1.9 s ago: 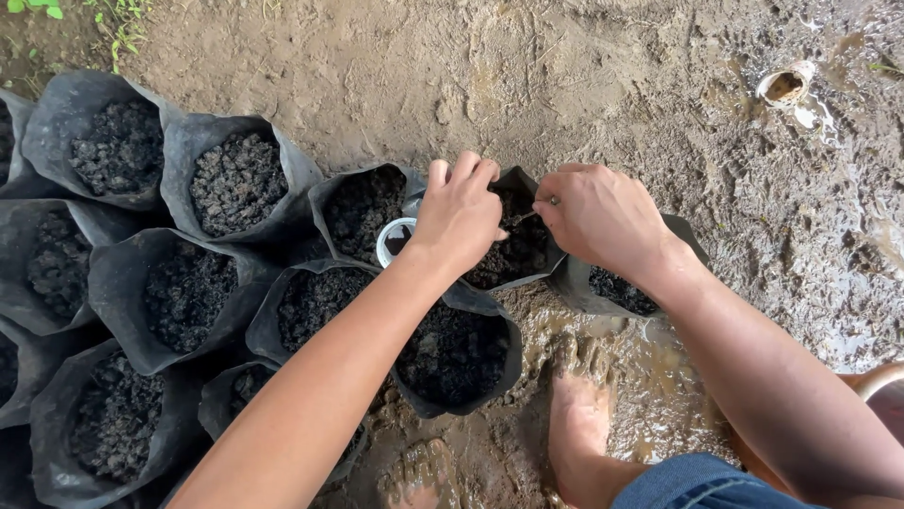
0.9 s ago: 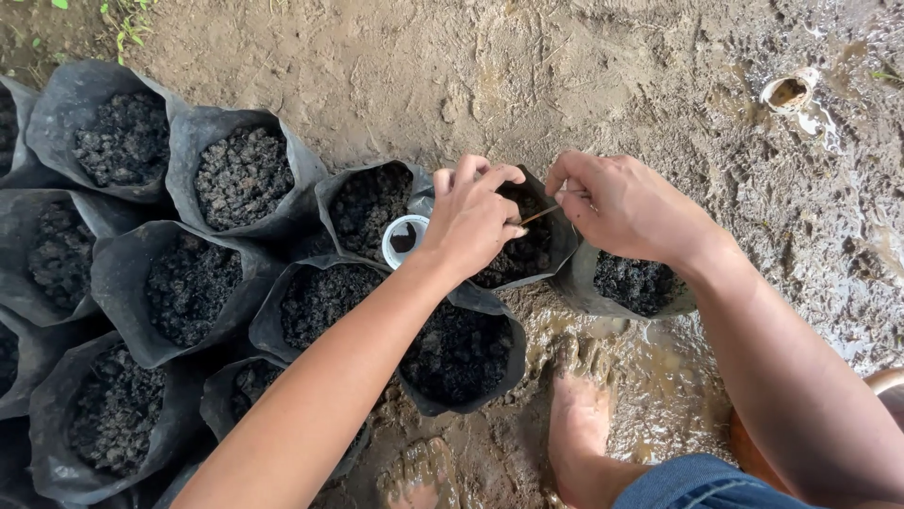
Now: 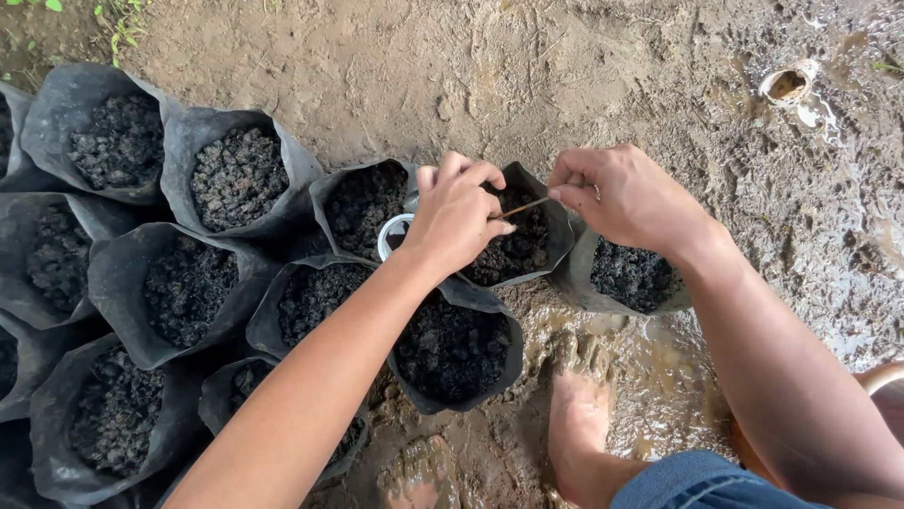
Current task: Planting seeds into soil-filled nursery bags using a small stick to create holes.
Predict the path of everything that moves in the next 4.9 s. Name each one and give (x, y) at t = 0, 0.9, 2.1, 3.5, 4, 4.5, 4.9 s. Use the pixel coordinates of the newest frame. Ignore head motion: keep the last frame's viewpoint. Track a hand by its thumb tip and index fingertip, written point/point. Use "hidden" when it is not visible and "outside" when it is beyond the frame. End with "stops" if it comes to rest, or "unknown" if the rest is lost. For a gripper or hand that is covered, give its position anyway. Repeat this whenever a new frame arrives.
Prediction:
small white plastic seed cup: (400, 239) (400, 239) (400, 239) (312, 240) (339, 302) (377, 311) (366, 321)
thin wooden stick: (527, 206) (523, 212) (514, 217) (405, 234) stops
left hand: (507, 230)/(493, 227) (511, 232)/(489, 222) (450, 221)/(440, 214) (306, 254)/(308, 238) (325, 313)/(339, 298) (367, 324)/(368, 316) (363, 308)/(364, 306)
right hand: (556, 201)/(563, 204) (546, 212)/(552, 216) (537, 203)/(550, 211) (433, 217)/(444, 219) (427, 226)/(435, 227) (428, 221)/(438, 224) (419, 218)/(424, 220)

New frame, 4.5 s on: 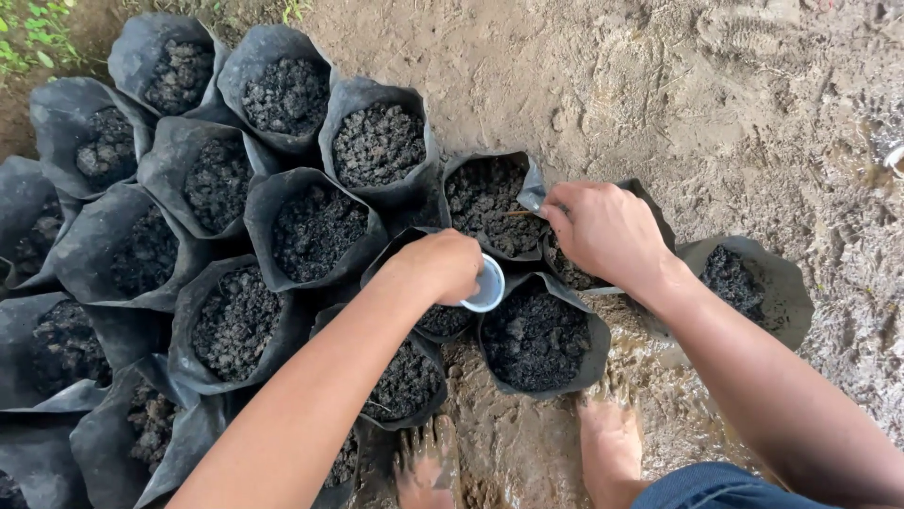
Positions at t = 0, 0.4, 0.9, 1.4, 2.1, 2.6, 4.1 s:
small white plastic seed cup: (477, 283) (471, 288) (473, 297) (460, 297) stops
thin wooden stick: (521, 213) (517, 215) (504, 203) (491, 193) hidden hidden hidden
left hand: (473, 290)/(471, 285) (482, 272)/(476, 273) (487, 259)/(469, 269) (466, 222)/(460, 219) (453, 210)/(442, 205) (450, 212)/(446, 202) (441, 199)/(451, 189)
right hand: (552, 208)/(555, 215) (543, 205)/(542, 209) (515, 194)/(525, 202) (534, 185)/(521, 185) (513, 193)/(515, 201) (504, 166)/(505, 173) (490, 184)/(495, 191)

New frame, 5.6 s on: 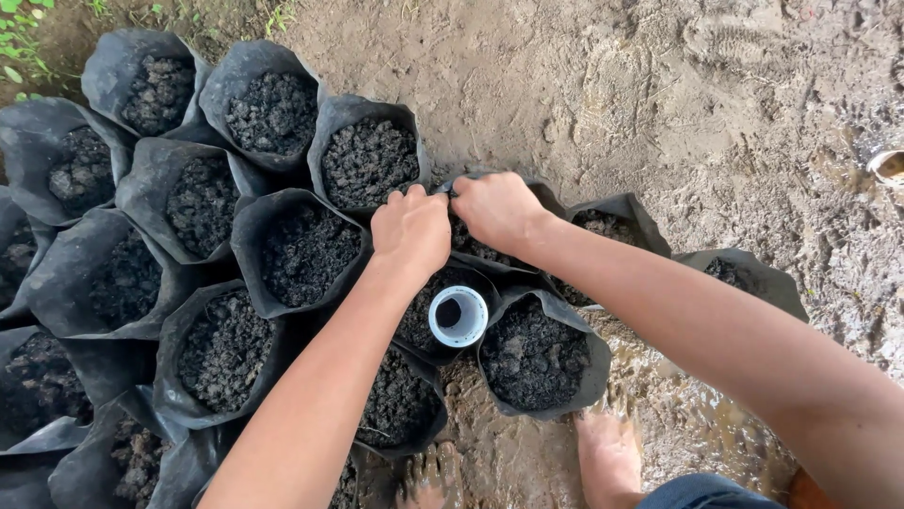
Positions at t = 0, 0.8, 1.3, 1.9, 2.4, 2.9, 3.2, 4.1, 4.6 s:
left hand: (433, 216)/(439, 204) (431, 218)/(443, 198) (439, 228)/(448, 206) (437, 220)/(451, 196) (437, 217)/(456, 173) (439, 221)/(460, 191) (436, 220)/(457, 190) (438, 217)/(452, 180) (436, 217)/(445, 201)
right hand: (468, 210)/(473, 214) (478, 210)/(481, 222) (482, 194)/(484, 201) (496, 182)/(494, 193) (490, 207)/(492, 218) (508, 183)/(510, 190) (499, 202)/(497, 209) (473, 208)/(475, 218) (490, 195)/(495, 201)

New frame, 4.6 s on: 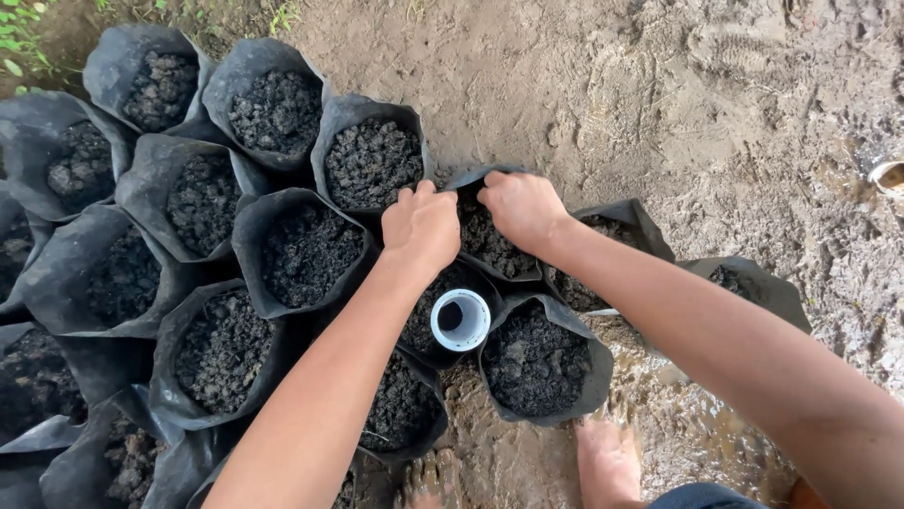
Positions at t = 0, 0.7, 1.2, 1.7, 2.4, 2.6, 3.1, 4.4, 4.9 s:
left hand: (439, 223)/(448, 207) (451, 214)/(457, 201) (453, 211)/(468, 189) (452, 209)/(473, 190) (450, 208)/(468, 186) (453, 208)/(470, 186) (446, 206)/(466, 181) (448, 224)/(459, 182) (447, 220)/(460, 193)
right hand: (493, 202)/(497, 207) (499, 188)/(502, 196) (502, 179)/(501, 188) (532, 192)/(530, 198) (536, 197)/(538, 198) (528, 198)/(527, 202) (505, 203)/(500, 206) (478, 220)/(479, 224) (501, 195)/(499, 197)

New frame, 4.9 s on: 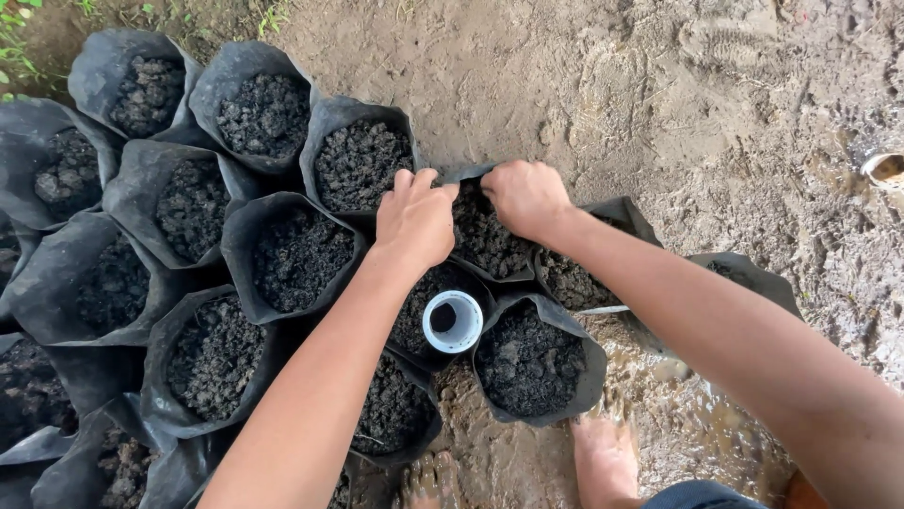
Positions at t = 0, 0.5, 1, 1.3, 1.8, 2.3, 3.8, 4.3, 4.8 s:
left hand: (437, 220)/(450, 193) (435, 218)/(452, 196) (437, 221)/(456, 197) (441, 221)/(457, 197) (441, 222)/(457, 196) (446, 228)/(454, 200) (467, 234)/(464, 200) (452, 227)/(461, 203) (442, 223)/(464, 190)
right hand: (492, 194)/(491, 196) (504, 187)/(510, 190) (513, 213)/(508, 214) (500, 221)/(490, 223) (529, 189)/(530, 194) (508, 202)/(508, 197) (535, 217)/(541, 223) (502, 208)/(503, 207) (524, 218)/(531, 213)

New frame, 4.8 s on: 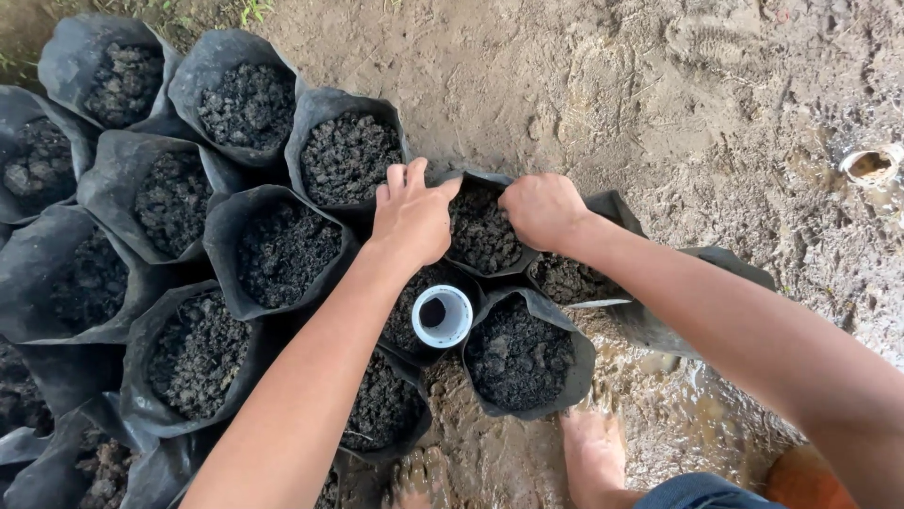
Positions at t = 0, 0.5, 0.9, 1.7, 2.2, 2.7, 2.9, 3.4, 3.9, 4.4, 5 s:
right hand: (513, 213)/(520, 208) (480, 226)/(476, 228) (525, 199)/(530, 201) (486, 230)/(491, 227) (514, 220)/(522, 217) (512, 213)/(514, 205) (534, 180)/(543, 185) (503, 206)/(501, 206) (500, 218)/(496, 216) (492, 193)/(490, 195) (517, 200)/(520, 197)

